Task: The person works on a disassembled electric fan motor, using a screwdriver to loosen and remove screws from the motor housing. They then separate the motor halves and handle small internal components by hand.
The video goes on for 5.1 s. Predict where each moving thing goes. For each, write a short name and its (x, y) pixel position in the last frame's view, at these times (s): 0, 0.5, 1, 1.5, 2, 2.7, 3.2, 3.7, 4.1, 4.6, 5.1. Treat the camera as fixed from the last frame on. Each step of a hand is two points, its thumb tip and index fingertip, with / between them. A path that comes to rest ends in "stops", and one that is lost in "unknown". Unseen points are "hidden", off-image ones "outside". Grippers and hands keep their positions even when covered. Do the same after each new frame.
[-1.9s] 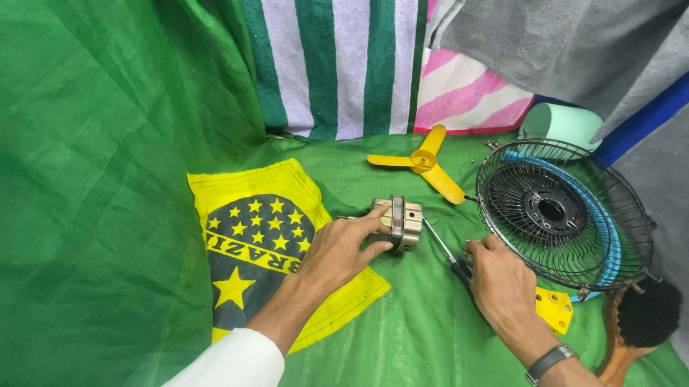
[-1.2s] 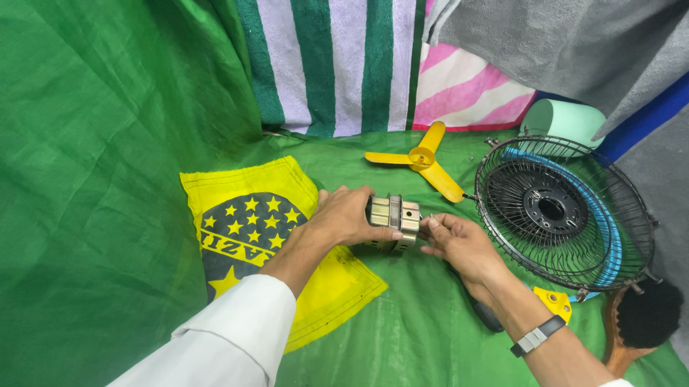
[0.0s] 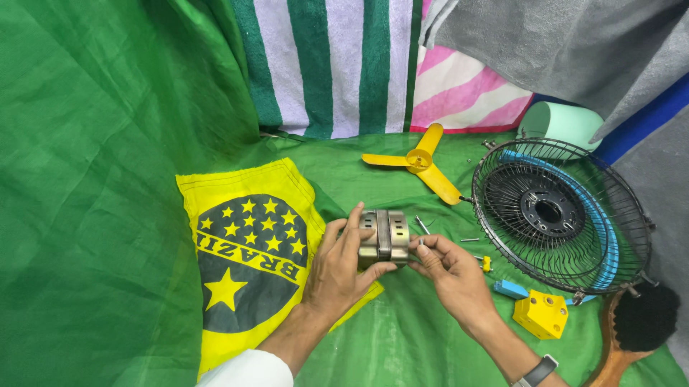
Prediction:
long steel bolt: (415, 243) (410, 247) (405, 249) (405, 247) (419, 247) (407, 245) (402, 246) stops
left hand: (392, 271)/(358, 205) (372, 270)/(370, 226) (373, 268)/(371, 216) (373, 268)/(370, 215) (392, 264)/(397, 226) (397, 250)/(394, 240) (400, 250)/(392, 246) (400, 250)/(393, 246) (400, 252)/(391, 248) (398, 250)/(390, 249) (394, 249)/(387, 251)
right hand: (422, 249)/(408, 246) (409, 250)/(418, 247) (399, 253)/(414, 250) (400, 251)/(414, 250) (423, 258)/(416, 240) (419, 240)/(407, 253) (418, 243)/(406, 250) (409, 250)/(400, 252) (411, 249)/(401, 254) (410, 251)/(400, 250) (410, 255)/(399, 257)

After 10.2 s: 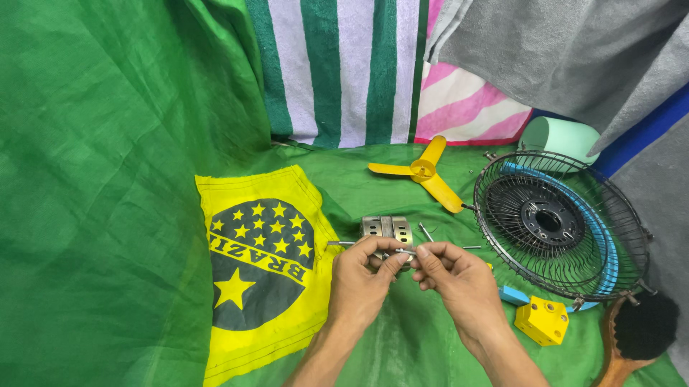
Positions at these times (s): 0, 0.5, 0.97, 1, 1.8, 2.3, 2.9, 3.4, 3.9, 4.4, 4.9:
right hand: (421, 253)/(411, 251) (415, 258)/(409, 251) (418, 251)/(409, 251) (420, 249)/(411, 252) (421, 251)/(411, 266) (416, 255)/(409, 272) (411, 261)/(404, 266) (416, 251)/(404, 271) (410, 257)/(405, 256) (413, 258)/(402, 265) (415, 255)/(403, 270)

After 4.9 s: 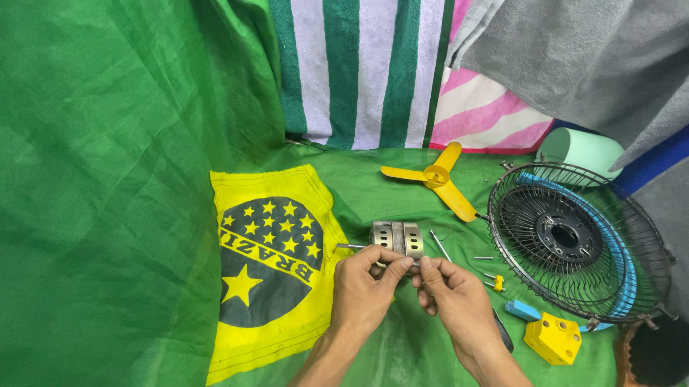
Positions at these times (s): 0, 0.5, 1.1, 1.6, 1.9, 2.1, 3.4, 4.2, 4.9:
small metal nut: hidden hidden (409, 264) (407, 265) (406, 266) (406, 264) (379, 246) (385, 257) (389, 256)
left hand: (407, 261)/(403, 264) (407, 262)/(400, 264) (404, 262)/(400, 264) (400, 261)/(398, 265) (401, 261)/(397, 266) (399, 260)/(395, 264) (377, 250)/(375, 245) (385, 257)/(379, 258) (389, 259)/(384, 257)
right hand: (423, 261)/(410, 275) (415, 264)/(405, 268) (422, 273)/(411, 269) (419, 264)/(403, 279) (416, 272)/(406, 271) (422, 263)/(408, 273) (430, 269)/(425, 260) (422, 265)/(426, 258) (414, 260)/(423, 255)

